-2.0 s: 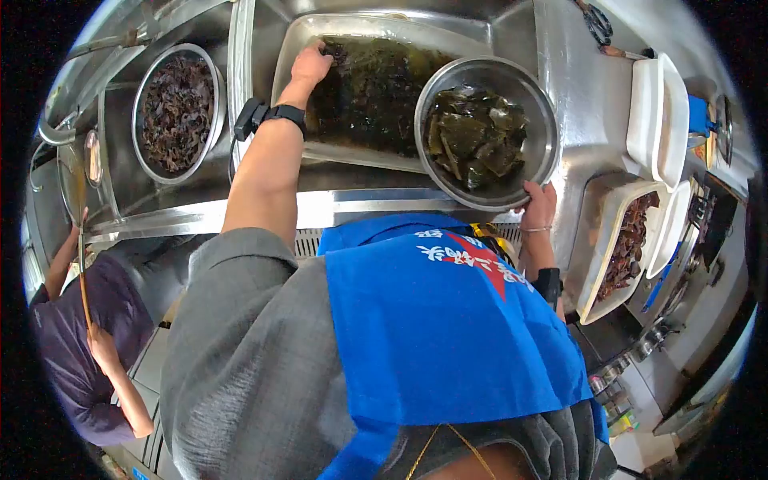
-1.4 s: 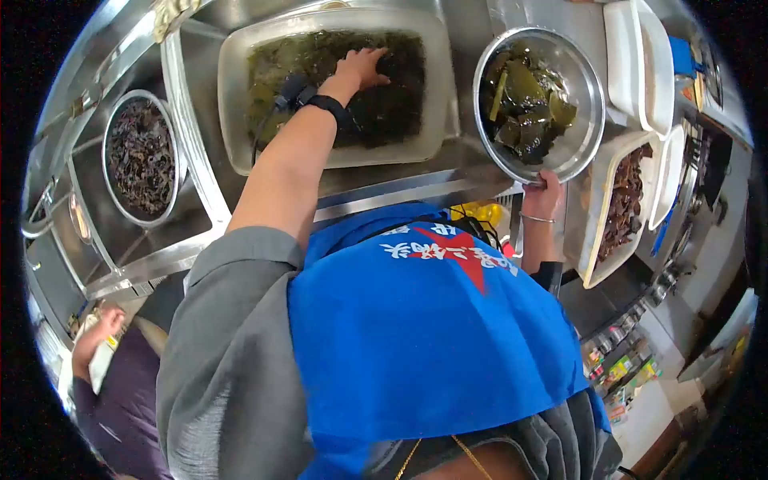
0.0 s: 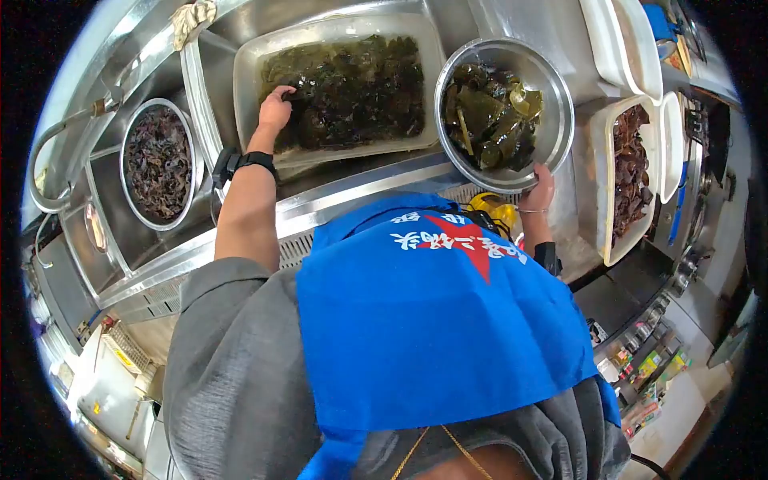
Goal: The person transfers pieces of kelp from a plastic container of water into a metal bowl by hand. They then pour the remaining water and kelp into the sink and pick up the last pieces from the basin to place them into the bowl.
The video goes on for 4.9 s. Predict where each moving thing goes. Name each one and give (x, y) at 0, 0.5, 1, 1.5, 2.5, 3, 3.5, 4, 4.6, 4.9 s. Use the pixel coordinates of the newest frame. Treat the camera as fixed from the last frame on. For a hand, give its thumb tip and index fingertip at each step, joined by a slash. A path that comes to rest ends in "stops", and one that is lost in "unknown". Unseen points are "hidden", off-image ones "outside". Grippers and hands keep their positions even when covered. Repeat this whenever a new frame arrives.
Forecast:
handful of green kelp: hidden hidden hidden hidden (353, 100) (414, 54) hidden hidden hidden hidden
left hand: (287, 102)/(291, 90) (276, 104)/(282, 96) (438, 71)/(449, 50) (373, 105)/(363, 81) (345, 110)/(344, 95) (418, 67)/(419, 45) (381, 45)/(376, 33) (413, 96)/(408, 68) (370, 112)/(373, 97) (316, 89)/(320, 74)

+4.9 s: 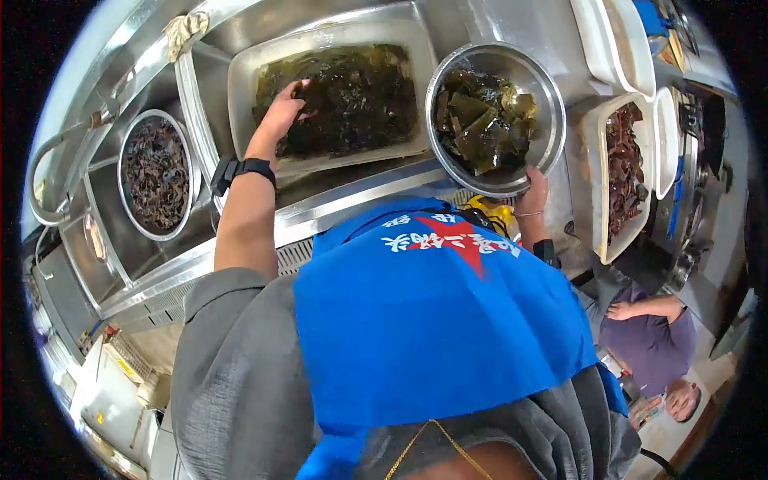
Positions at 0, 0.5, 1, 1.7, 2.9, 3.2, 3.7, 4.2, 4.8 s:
handful of green kelp: hidden hidden hidden hidden (351, 92) (482, 116) hidden hidden hidden
left hand: (309, 99)/(313, 83) (296, 133)/(293, 120) (334, 120)/(336, 105) (404, 107)/(397, 81) (356, 71)/(359, 72) (491, 126)/(493, 91) (294, 79)/(284, 72) (354, 92)/(357, 77) (391, 105)/(401, 95)

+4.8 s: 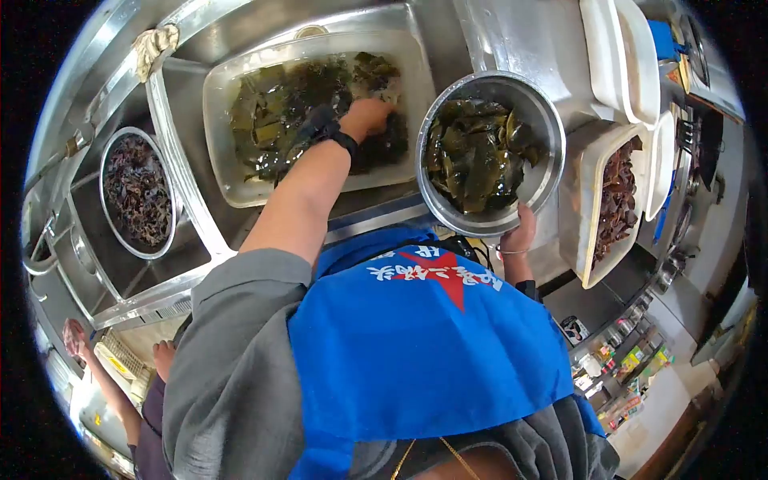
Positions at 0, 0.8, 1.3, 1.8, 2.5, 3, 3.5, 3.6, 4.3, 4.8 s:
handful of green kelp: hidden (287, 130) (480, 185) hidden hidden hidden hidden hidden hidden hidden
left hand: (379, 122)/(390, 110) (287, 146)/(281, 130) (477, 204)/(486, 155) (305, 88)/(310, 64) (322, 147)/(327, 130) (301, 118)/(294, 107) (320, 96)/(324, 84) (292, 92)/(291, 78) (298, 142)/(304, 126) (269, 125)/(266, 120)

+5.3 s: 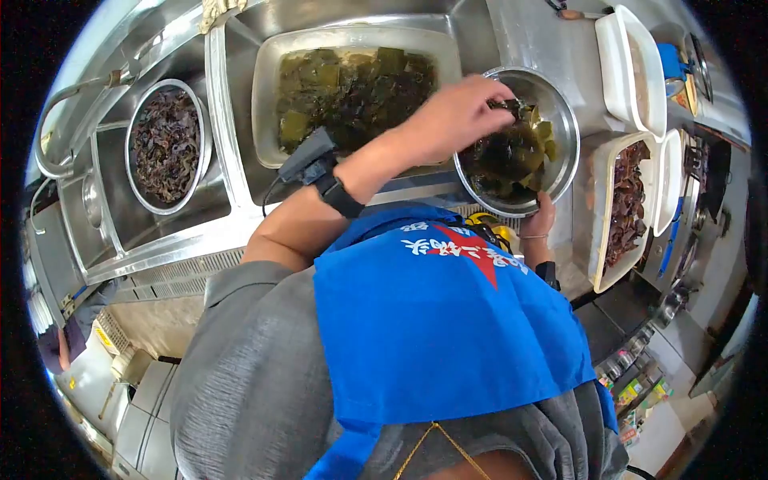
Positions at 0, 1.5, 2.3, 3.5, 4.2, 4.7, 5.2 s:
left hand: (500, 110)/(498, 92) (354, 103)/(348, 90) (322, 82)/(307, 60) (322, 101)/(316, 87) (472, 92)/(475, 76) (350, 75)/(333, 53) (404, 108)/(398, 81)

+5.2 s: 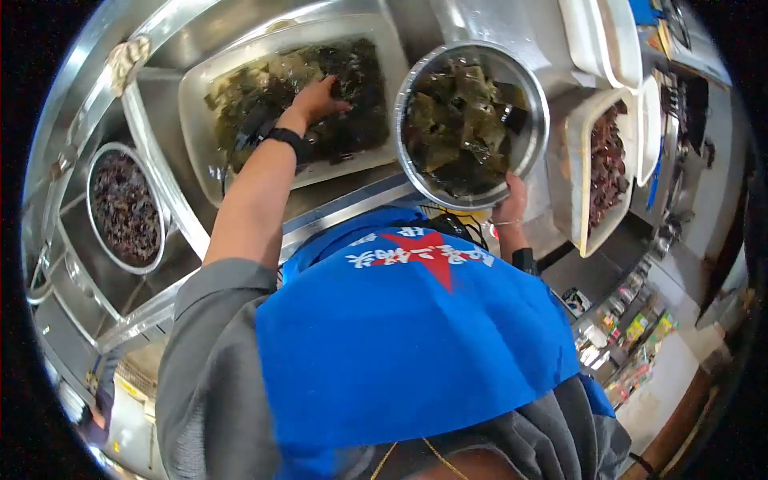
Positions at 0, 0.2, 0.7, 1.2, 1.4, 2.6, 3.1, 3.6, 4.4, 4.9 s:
handful of green kelp: hidden hidden hidden (275, 120) (279, 96) hidden hidden hidden hidden hidden
left hand: (346, 107)/(334, 76) (355, 131)/(348, 99) (338, 151)/(340, 130) (282, 128)/(274, 118) (287, 109)/(285, 96) (287, 89)/(275, 76) (346, 81)/(340, 67) (297, 129)/(306, 112) (309, 108)/(306, 71) (297, 100)/(296, 88)

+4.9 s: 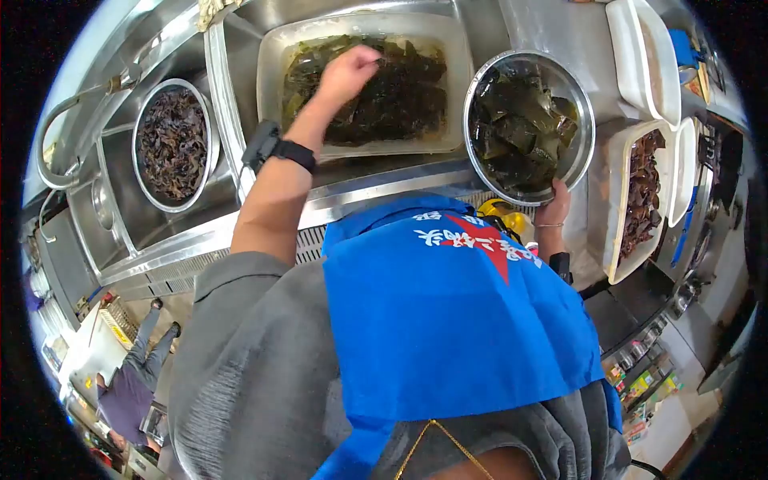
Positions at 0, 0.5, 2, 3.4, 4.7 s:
handful of green kelp: hidden hidden hidden (406, 121) (551, 130)
left hand: (378, 70)/(379, 61) (357, 119)/(365, 107) (484, 67)/(489, 55) (393, 138)/(402, 116) (536, 131)/(557, 107)

